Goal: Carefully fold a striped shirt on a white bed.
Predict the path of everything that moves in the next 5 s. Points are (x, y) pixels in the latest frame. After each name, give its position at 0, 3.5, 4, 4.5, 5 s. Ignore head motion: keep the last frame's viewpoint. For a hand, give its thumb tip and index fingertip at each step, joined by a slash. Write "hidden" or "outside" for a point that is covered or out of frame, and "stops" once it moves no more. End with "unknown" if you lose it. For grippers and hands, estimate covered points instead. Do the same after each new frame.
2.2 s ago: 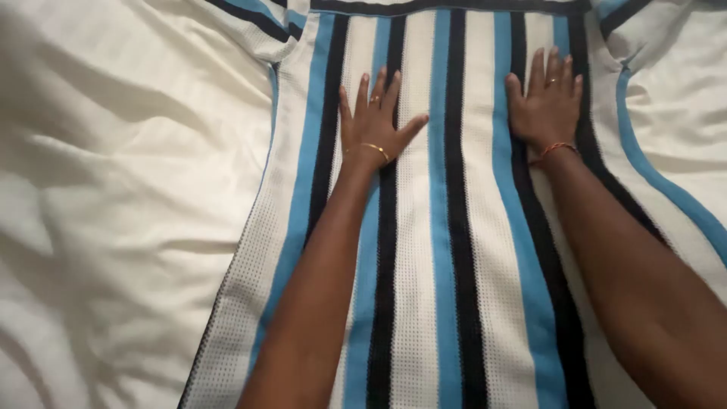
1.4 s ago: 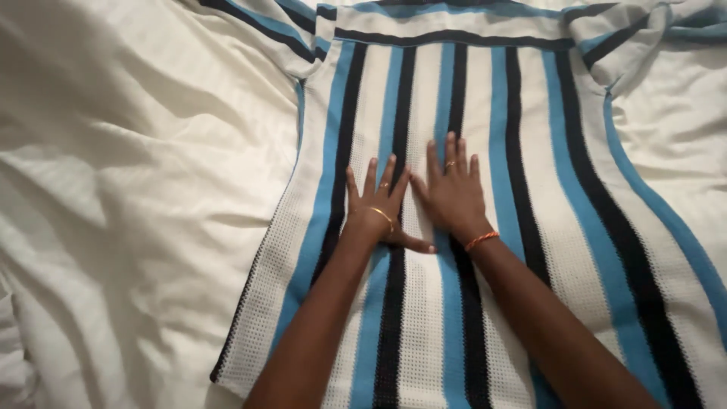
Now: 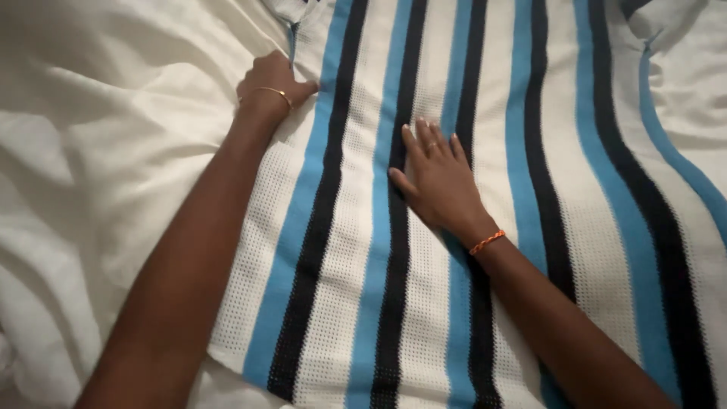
blue, black and white striped shirt: (466, 153) (496, 50) (492, 51) (497, 107) (503, 131)
right hand: (393, 171)/(409, 124) outside (390, 17)/outside (405, 36)/outside (406, 70)/(406, 26)

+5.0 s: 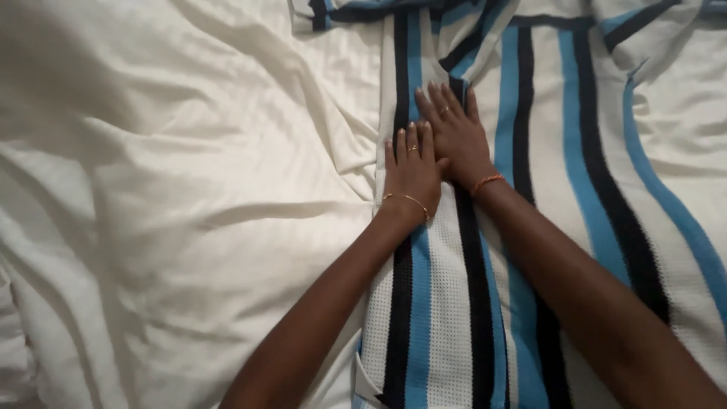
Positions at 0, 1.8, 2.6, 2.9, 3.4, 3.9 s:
blue, black and white striped shirt: (505, 187) (480, 161) (508, 200) (515, 226) (505, 225) (512, 220)
left hand: (444, 163)/(422, 128) (429, 62)/(408, 28) (400, 211)/(386, 161) (407, 308)/(390, 272) outside/(372, 405) outside
right hand: (417, 132)/(417, 95) (507, 66)/(505, 54) (400, 257)/(405, 214) (410, 311)/(406, 272) (424, 327)/(417, 308) outside/(406, 390)

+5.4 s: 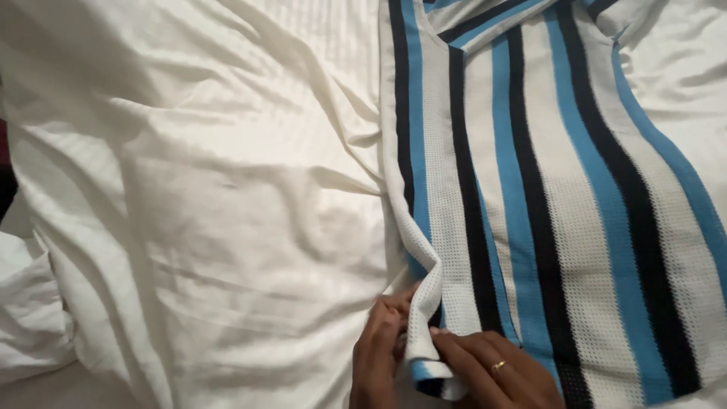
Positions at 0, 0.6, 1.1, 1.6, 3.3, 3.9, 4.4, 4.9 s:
blue, black and white striped shirt: (511, 159) (514, 155) (517, 167) (514, 162) (499, 151) (519, 188) (525, 196) (520, 179)
left hand: (391, 310)/(415, 302) (397, 379)/(389, 351) (455, 169)/(427, 150) (449, 95)/(434, 64) unknown
right hand: (456, 363)/(441, 332) (453, 405)/(425, 389) (402, 224)/(402, 182) (398, 142)/(404, 105) (383, 113)/(401, 79) (407, 213)/(412, 186) (410, 303)/(417, 256) (425, 222)/(431, 193)

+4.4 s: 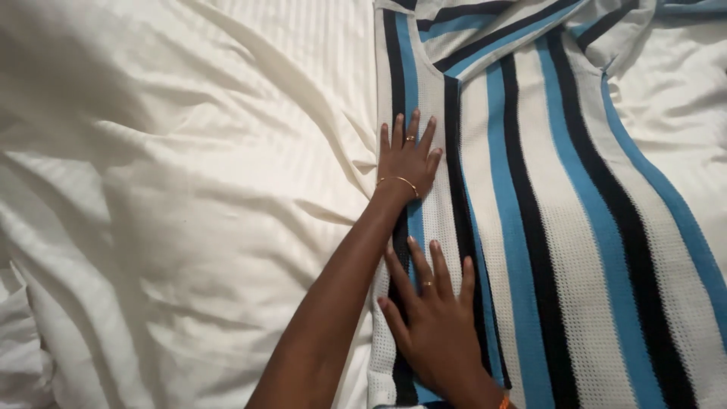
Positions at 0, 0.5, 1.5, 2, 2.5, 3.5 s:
blue, black and white striped shirt: (505, 187) (502, 170) (505, 146) (510, 136) (498, 142) (506, 187)
left hand: (439, 150)/(434, 117) (437, 114)/(433, 80) (432, 14)/(423, 20) unknown
right hand: (385, 297)/(392, 249) (404, 215)/(411, 184) (409, 55)/(431, 25) (412, 32)/(432, 12) (390, 98)/(414, 64) (387, 274)/(392, 233)

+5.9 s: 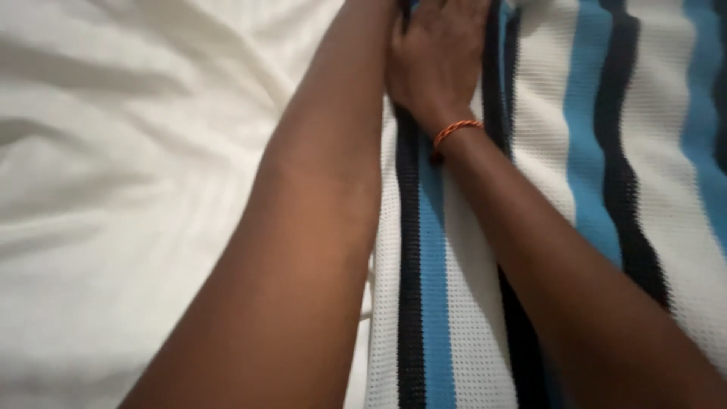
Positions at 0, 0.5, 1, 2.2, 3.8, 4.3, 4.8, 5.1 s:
blue, black and white striped shirt: hidden (560, 174) (545, 212) (555, 338) (545, 179) (550, 170) (528, 187) (533, 206)

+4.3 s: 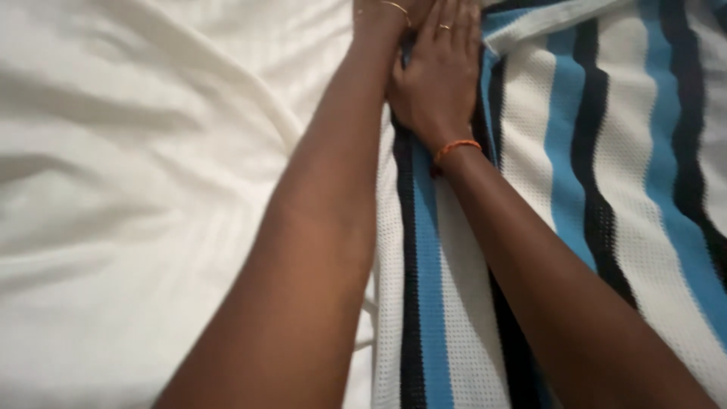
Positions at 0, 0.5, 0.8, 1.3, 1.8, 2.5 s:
blue, black and white striped shirt: (551, 182) (531, 197) (536, 216) (560, 267) (575, 311) (557, 253)
right hand: (392, 40)/outside (368, 104)/(425, 47) (373, 185)/(424, 129) (386, 314)/(415, 254) outside/(407, 403) (413, 271)/(434, 219)

